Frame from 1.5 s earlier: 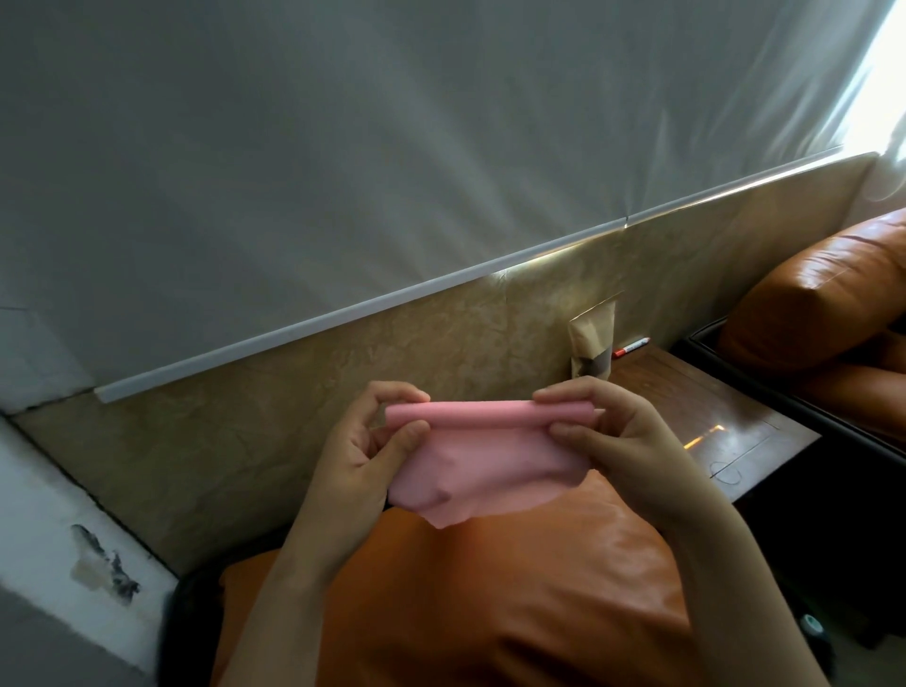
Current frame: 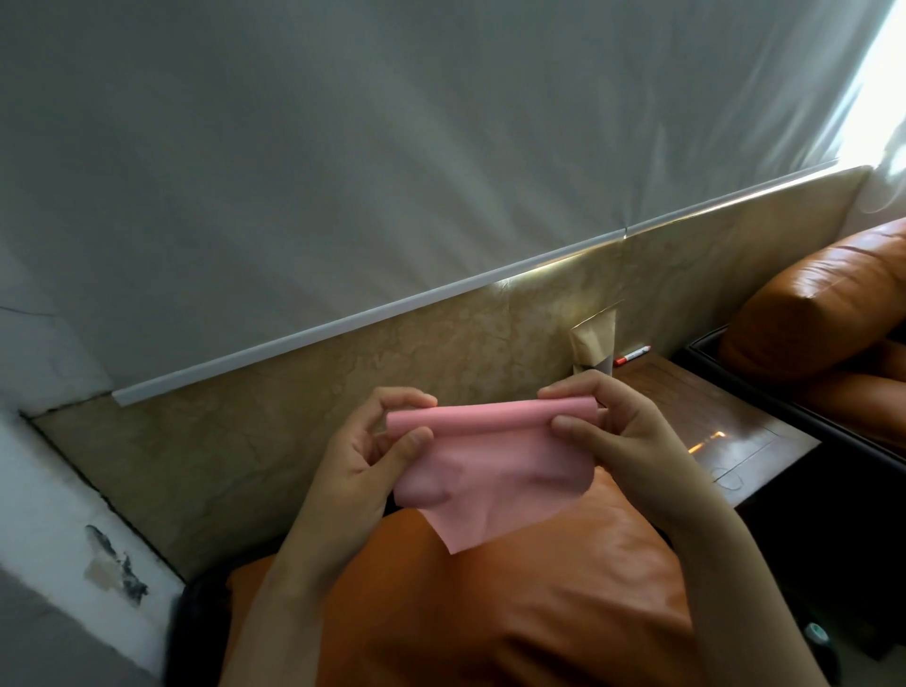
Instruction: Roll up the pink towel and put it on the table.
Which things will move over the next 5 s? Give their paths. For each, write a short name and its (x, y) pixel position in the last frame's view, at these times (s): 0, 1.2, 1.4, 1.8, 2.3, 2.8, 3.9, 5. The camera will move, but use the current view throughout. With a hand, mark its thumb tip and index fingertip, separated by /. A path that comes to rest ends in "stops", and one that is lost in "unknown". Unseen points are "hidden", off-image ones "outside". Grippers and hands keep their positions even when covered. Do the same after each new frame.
pink towel: (493, 458) (489, 465) (490, 480) (497, 475) (490, 462) (491, 469) (493, 495) (490, 481)
left hand: (432, 434)/(440, 408) (423, 432)/(434, 405) (440, 439)/(437, 421) (435, 443)/(437, 398) (422, 423)/(435, 399) (440, 432)/(439, 424) (440, 427)/(435, 434) (439, 443)/(437, 408)
right hand: (554, 425)/(544, 402) (552, 432)/(538, 401) (564, 446)/(547, 423) (560, 442)/(547, 397) (553, 426)/(541, 405) (555, 423)/(545, 406) (559, 443)/(558, 429) (567, 436)/(559, 404)

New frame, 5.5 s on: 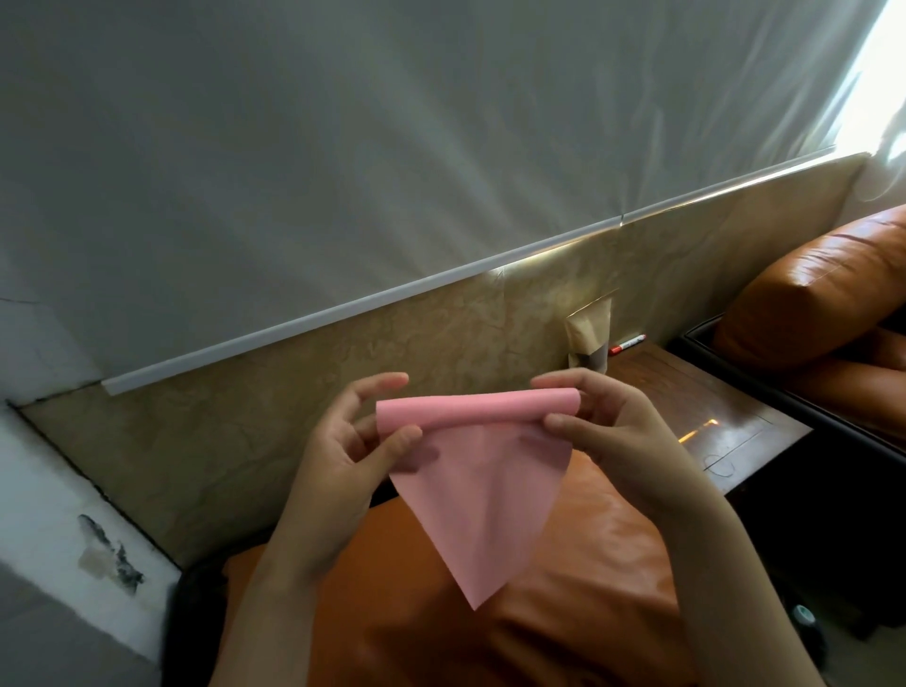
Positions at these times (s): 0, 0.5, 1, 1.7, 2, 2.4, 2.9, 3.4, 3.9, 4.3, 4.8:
pink towel: (480, 467) (478, 470) (467, 500) (482, 486) (490, 482) (486, 474) (481, 480) (476, 520) (467, 515) (467, 515) (472, 504)
left hand: (418, 428)/(409, 380) (415, 434)/(421, 403) (403, 456)/(398, 415) (418, 453)/(425, 428) (433, 451)/(428, 441) (431, 455)/(432, 421) (426, 445)/(421, 417) (422, 448)/(422, 419) (400, 439)/(418, 425) (408, 440)/(416, 412) (418, 445)/(414, 400)
right hand: (542, 422)/(530, 380) (543, 430)/(534, 398) (535, 458)/(517, 415) (546, 444)/(539, 419) (549, 434)/(541, 397) (550, 446)/(535, 407) (550, 436)/(539, 408) (547, 435)/(539, 416) (539, 430)/(523, 412) (545, 447)/(528, 409) (542, 438)/(530, 389)

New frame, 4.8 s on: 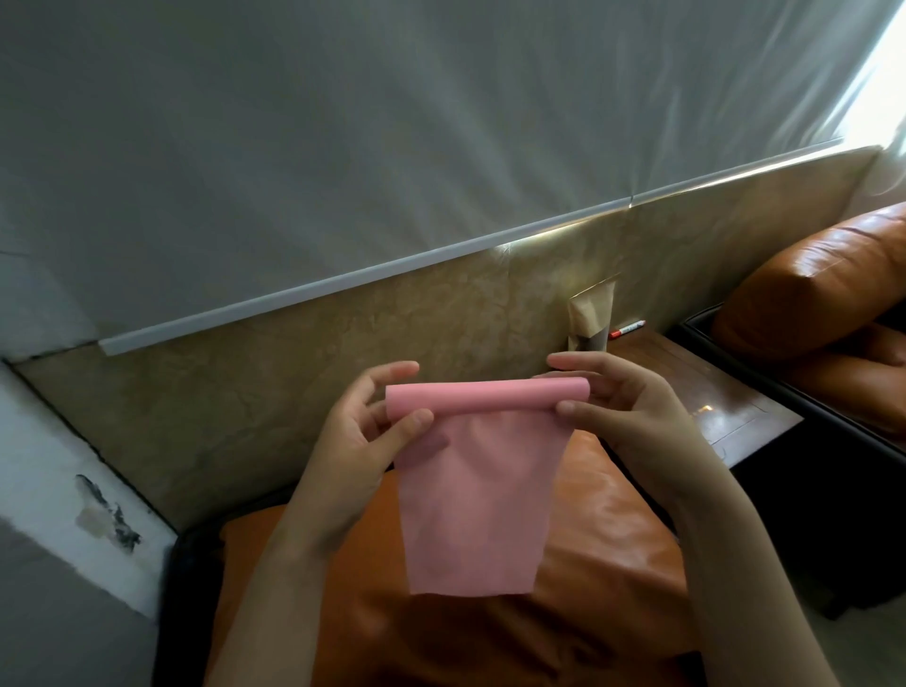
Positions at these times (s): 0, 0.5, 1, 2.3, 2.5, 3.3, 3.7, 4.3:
pink towel: (483, 472) (487, 458) (489, 446) (506, 462) (481, 464) (494, 472) (480, 451) (488, 469)
left hand: (430, 411)/(426, 367) (408, 390)/(419, 382) (414, 383)/(429, 375) (427, 387)/(439, 378) (432, 402)/(438, 376) (433, 405)/(429, 367) (432, 406)/(437, 372) (421, 388)/(429, 371)
right hand: (557, 408)/(544, 360) (559, 402)/(562, 363) (563, 383)/(571, 368) (563, 403)/(560, 365) (557, 404)/(557, 377) (546, 391)/(557, 383) (555, 409)/(543, 371) (549, 408)/(541, 379)

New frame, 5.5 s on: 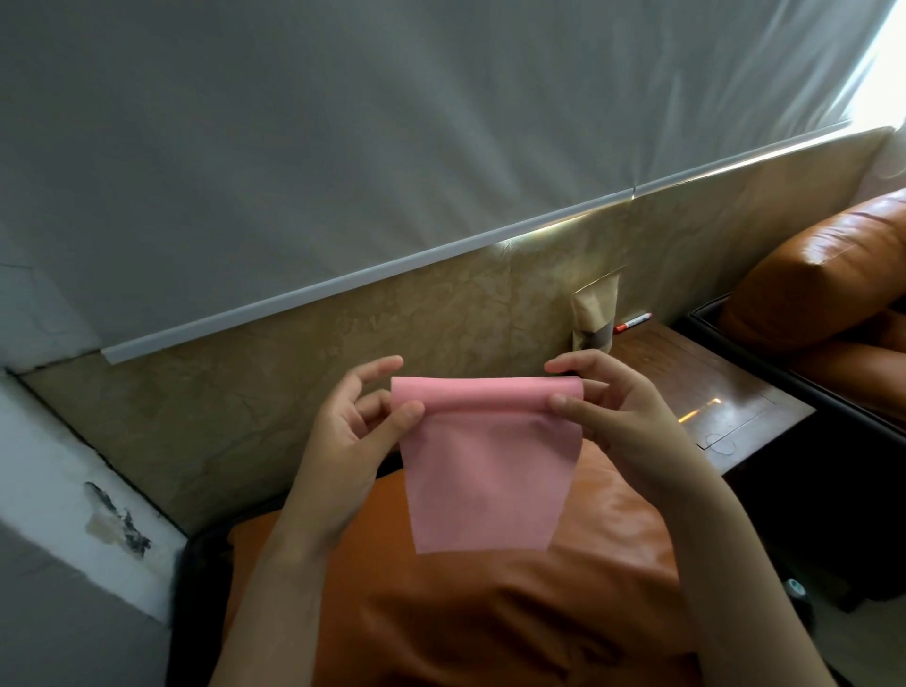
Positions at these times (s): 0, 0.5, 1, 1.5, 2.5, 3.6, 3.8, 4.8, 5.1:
left hand: (419, 401)/(411, 356) (423, 409)/(432, 376) (411, 400)/(422, 376) (418, 399)/(414, 358) (427, 403)/(433, 398) (426, 398)/(433, 425) (437, 392)/(390, 422) (458, 413)/(456, 388) (444, 424)/(447, 396)
right hand: (551, 403)/(545, 375) (554, 399)/(544, 369) (559, 387)/(549, 380) (558, 411)/(538, 369) (550, 401)/(549, 380) (563, 401)/(562, 374) (557, 408)/(549, 385) (545, 396)/(530, 378) (536, 419)/(526, 390)

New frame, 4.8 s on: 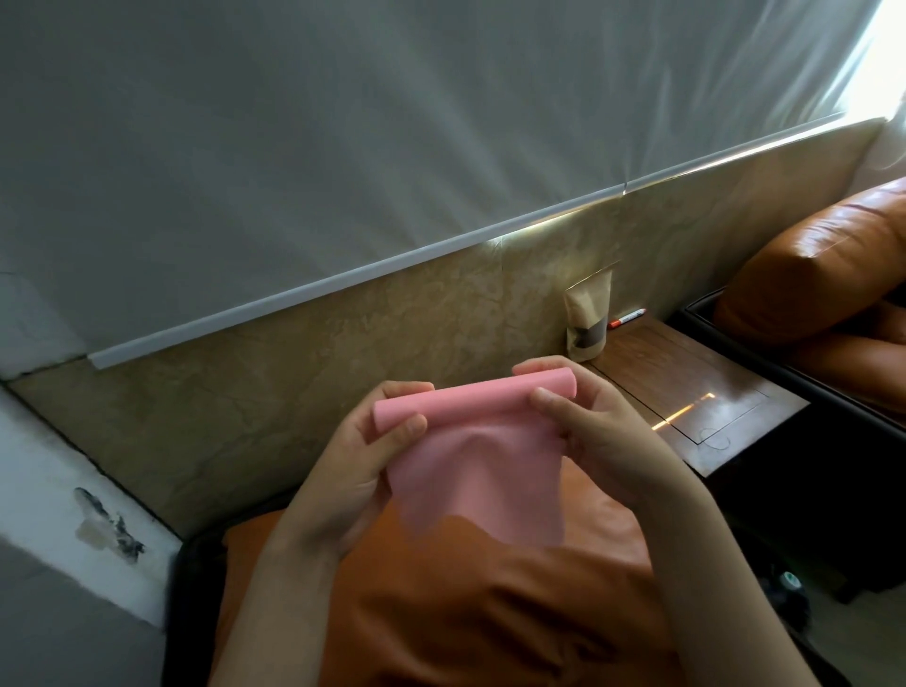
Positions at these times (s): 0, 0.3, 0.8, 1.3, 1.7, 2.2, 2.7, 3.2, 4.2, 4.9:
pink towel: (478, 448) (480, 449) (472, 437) (471, 441) (481, 435) (482, 452) (451, 493) (439, 554) outside outside
left hand: (436, 414)/(437, 388) (425, 425)/(429, 397) (413, 409)/(414, 382) (417, 421)/(411, 400) (422, 421)/(426, 407) (414, 444)/(426, 429) (388, 501)/(381, 478) (379, 565)/(402, 554) outside/(548, 685) outside
right hand: (525, 395)/(511, 377) (518, 418)/(508, 389) (523, 417)/(517, 383) (520, 398)/(518, 394) (528, 402)/(544, 375) (534, 435)/(551, 409) (513, 466)/(522, 448) (502, 534)/(511, 511) outside outside

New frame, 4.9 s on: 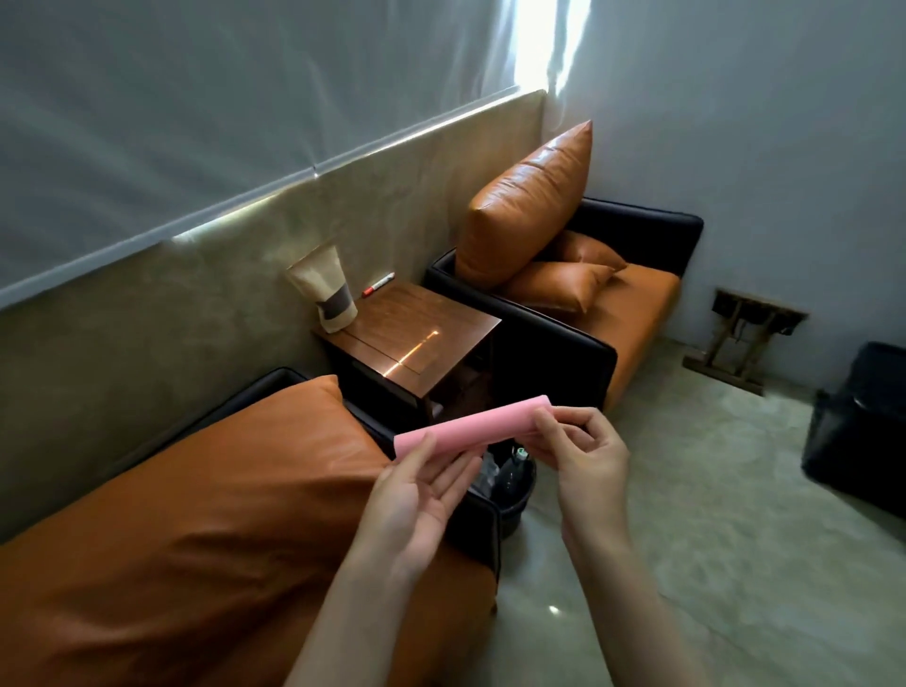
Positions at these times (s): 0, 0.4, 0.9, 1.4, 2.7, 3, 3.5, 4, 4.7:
pink towel: (473, 428) (530, 400) (436, 338) (351, 322) (385, 266) (386, 279) stops
left hand: (439, 435)/(449, 433) (497, 409)/(504, 408) (404, 351)/(413, 351) (319, 336)/(322, 337) (369, 277)/(367, 279) (372, 288)/(370, 292) (368, 294)/(368, 295) (373, 298)/(366, 302) (376, 272)/(370, 270)
right hand: (538, 408)/(543, 416) (591, 386)/(603, 383) (483, 322)/(486, 320) (390, 306)/(394, 306) (406, 258)/(406, 258) (401, 271)/(402, 270) (399, 273)/(399, 271) (400, 274)/(403, 272) (399, 263)/(393, 256)

